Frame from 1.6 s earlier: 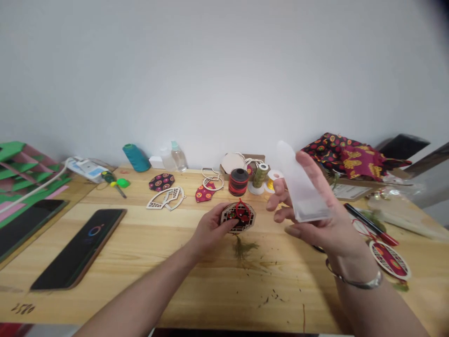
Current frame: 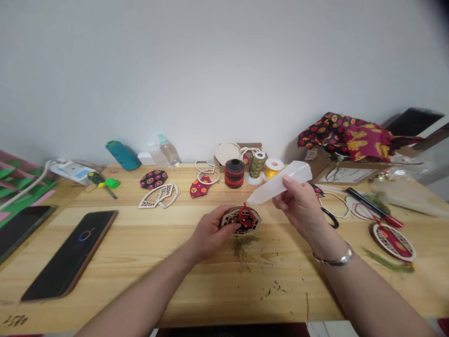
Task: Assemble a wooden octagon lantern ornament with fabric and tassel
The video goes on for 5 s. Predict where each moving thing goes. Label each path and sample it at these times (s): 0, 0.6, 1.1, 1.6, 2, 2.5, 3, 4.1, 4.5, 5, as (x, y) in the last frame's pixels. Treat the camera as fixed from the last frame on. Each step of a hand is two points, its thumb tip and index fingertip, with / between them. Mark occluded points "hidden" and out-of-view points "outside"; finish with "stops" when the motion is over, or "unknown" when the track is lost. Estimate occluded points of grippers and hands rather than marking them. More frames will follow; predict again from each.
octagonal wooden lattice ornament with tassel: (241, 221) (241, 223) (241, 222) (240, 222) (240, 221) (240, 220) (239, 219) (245, 231) (245, 230) (238, 218)
translucent white glue bottle: (281, 183) (279, 185) (278, 185) (276, 186) (273, 188) (273, 188) (276, 188) (276, 192) (278, 192) (282, 196)
left hand: (239, 225)/(241, 210) (240, 227)/(243, 212) (240, 226)/(243, 212) (240, 225)/(242, 211) (239, 225)/(243, 211) (238, 223)/(241, 209) (238, 224)/(241, 210) (244, 233)/(250, 223) (243, 232)/(249, 220) (236, 222)/(239, 207)
right hand: (282, 176)/(280, 183) (280, 177)/(280, 183) (280, 177)/(280, 182) (277, 178)/(279, 185) (274, 179)/(276, 186) (274, 177)/(277, 189) (278, 177)/(279, 186) (275, 183)/(280, 193) (276, 182)/(279, 193) (285, 182)/(287, 194)

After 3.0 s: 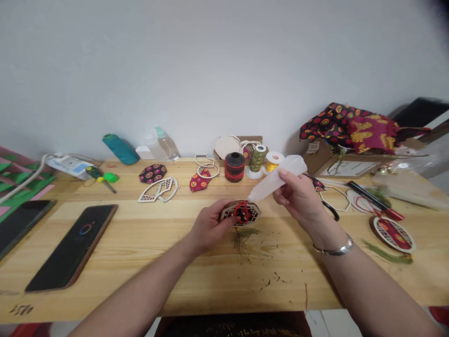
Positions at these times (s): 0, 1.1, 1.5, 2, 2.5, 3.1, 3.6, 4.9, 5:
octagonal wooden lattice ornament with tassel: (239, 213) (245, 224) (244, 223) (238, 211) (235, 207) (235, 208) (236, 208) (238, 212) (238, 212)
translucent white glue bottle: (278, 179) (277, 183) (280, 183) (285, 186) (319, 159) (302, 159) (295, 152) stops
left hand: (238, 217)/(241, 203) (243, 226)/(250, 216) (242, 225)/(249, 214) (235, 215)/(239, 201) (233, 211)/(235, 196) (234, 211)/(237, 197) (235, 211)/(238, 197) (236, 213)/(239, 203) (236, 214)/(240, 203)
right hand: (279, 169)/(279, 179) (276, 175)/(280, 186) (277, 175)/(280, 186) (287, 175)/(288, 187) (314, 150)/(307, 135) (302, 152)/(296, 151) (305, 153)/(299, 153) (268, 198)/(251, 197) (268, 198)/(250, 198)

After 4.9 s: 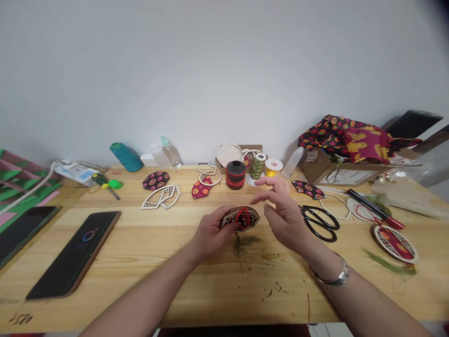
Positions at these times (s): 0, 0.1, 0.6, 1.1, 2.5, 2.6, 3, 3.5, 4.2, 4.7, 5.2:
right hand: (269, 205)/(252, 205) (268, 205)/(251, 206) (267, 206)/(249, 207) (264, 206)/(248, 211) (250, 209)/(246, 208) (249, 208)/(247, 209) (251, 207)/(247, 210) (250, 211)/(248, 211) (250, 210)/(248, 210) (250, 210)/(247, 211) (249, 206)/(247, 209)

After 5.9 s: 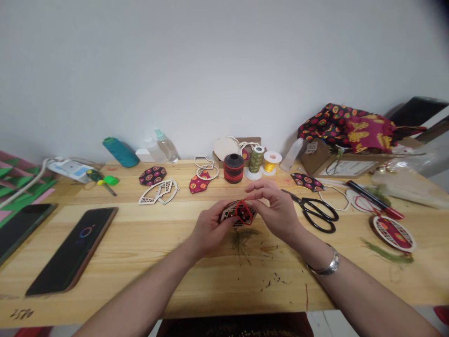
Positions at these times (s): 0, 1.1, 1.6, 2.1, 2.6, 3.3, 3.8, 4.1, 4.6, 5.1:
octagonal wooden lattice ornament with tassel: (237, 213) (237, 213) (237, 210) (237, 210) (237, 210) (235, 208) (235, 208) (234, 208) (235, 209) (230, 203)
left hand: (237, 216)/(240, 203) (237, 216)/(240, 203) (237, 214)/(237, 199) (237, 213)/(236, 198) (237, 213)/(237, 198) (236, 211)/(235, 197) (234, 212)/(236, 198) (234, 213)/(236, 198) (237, 211)/(236, 195) (233, 203)/(230, 193)
right hand: (247, 199)/(245, 202) (247, 199)/(246, 202) (253, 190)/(246, 194) (255, 189)/(252, 193) (248, 196)/(245, 196) (245, 197)/(240, 199) (245, 202)/(242, 202) (244, 201)/(244, 203) (243, 195)/(244, 206) (242, 193)/(242, 206)

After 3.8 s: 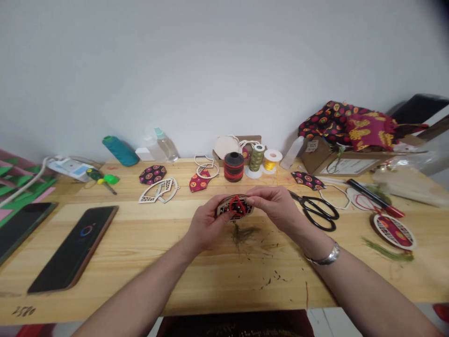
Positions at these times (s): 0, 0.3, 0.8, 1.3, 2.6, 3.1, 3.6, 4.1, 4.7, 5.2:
octagonal wooden lattice ornament with tassel: (235, 206) (234, 206) (236, 208) (230, 201) (232, 201) (232, 202) (234, 200) (236, 202) (236, 203) (235, 197)
left hand: (234, 210)/(237, 197) (234, 211)/(236, 197) (237, 209)/(236, 193) (233, 202)/(230, 191) (234, 203)/(232, 193) (222, 197)/(230, 191) (227, 198)/(234, 192) (230, 201)/(232, 204) (230, 203)/(233, 204) (229, 199)/(234, 191)

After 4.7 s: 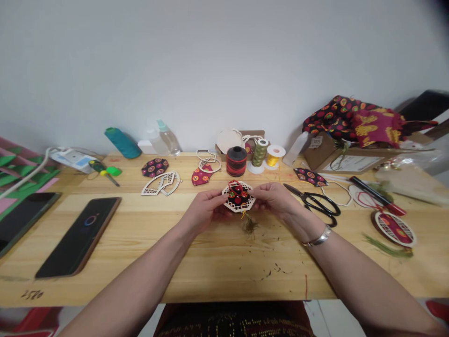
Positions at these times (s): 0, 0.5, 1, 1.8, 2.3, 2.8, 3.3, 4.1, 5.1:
octagonal wooden lattice ornament with tassel: (239, 197) (238, 190) (236, 187) (238, 188) (238, 189) (239, 192) stops
left hand: (233, 196)/(235, 198) (232, 192)/(236, 185) (229, 189)/(230, 180) (226, 191)/(230, 180) (225, 192)/(230, 182) (233, 194)/(235, 188) (232, 195)/(234, 193) (233, 197)/(233, 188) (237, 201)/(231, 182)
right hand: (246, 191)/(250, 200) (247, 188)/(250, 191) (250, 187)/(248, 190) (252, 188)/(247, 189) (251, 188)/(246, 187) (248, 188)/(252, 193) (247, 190)/(252, 197) stops

